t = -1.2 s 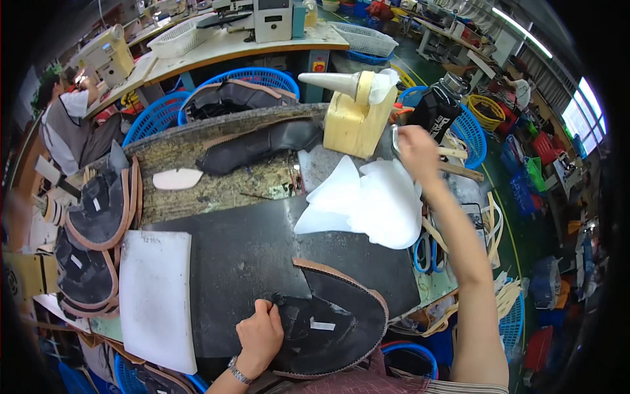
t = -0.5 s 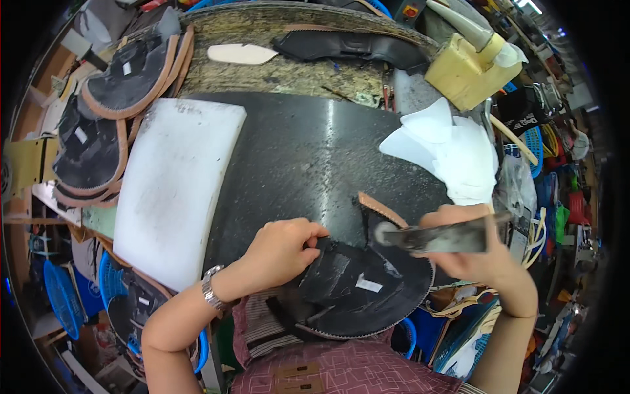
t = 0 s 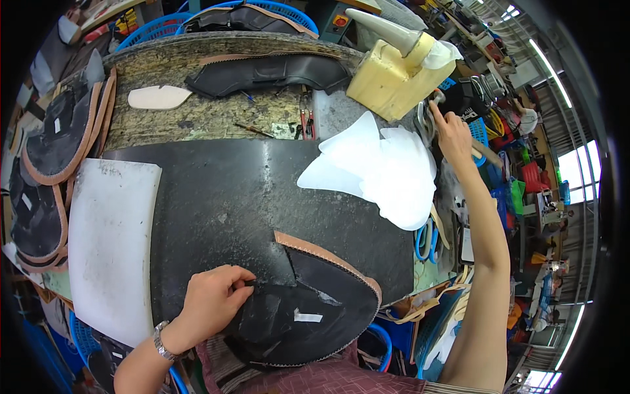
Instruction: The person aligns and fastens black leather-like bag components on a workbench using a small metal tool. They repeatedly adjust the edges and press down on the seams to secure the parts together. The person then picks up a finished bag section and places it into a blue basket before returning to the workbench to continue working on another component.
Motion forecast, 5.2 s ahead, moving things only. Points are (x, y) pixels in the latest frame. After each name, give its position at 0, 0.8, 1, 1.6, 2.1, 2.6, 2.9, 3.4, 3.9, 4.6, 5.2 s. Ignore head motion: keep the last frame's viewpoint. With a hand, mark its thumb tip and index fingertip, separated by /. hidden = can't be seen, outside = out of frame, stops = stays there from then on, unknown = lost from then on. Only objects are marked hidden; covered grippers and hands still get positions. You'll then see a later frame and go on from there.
black leather piece with tan trim: (307, 307) (310, 308) (320, 315) (286, 331) (284, 331) (288, 331) (286, 336) (286, 333) (287, 331) (283, 348) (299, 343)
shiny hammer with pale wooden handle: (433, 120) (445, 114) (479, 124) (330, 318) (334, 320) (326, 313) (317, 317) (317, 312) (320, 298) (342, 319) (336, 327)
left hand: (246, 291)/(247, 278) (245, 293)/(245, 284) (239, 299)/(239, 292) (149, 316)/(134, 290) (247, 304)/(248, 291) (245, 323)/(252, 309) (249, 320)/(254, 311) (252, 327)/(253, 312) (260, 324)/(251, 307) (273, 313)/(278, 304) (272, 326)/(274, 313)
right hand: (439, 127)/(430, 103) (442, 122)/(442, 113) (467, 117)/(471, 111) (302, 330)/(309, 318) (322, 329)/(309, 312) (313, 323)/(299, 303) (307, 322)/(296, 303) (307, 319)/(295, 301) (300, 309)/(294, 296) (318, 328)/(321, 316) (329, 324)/(319, 309)

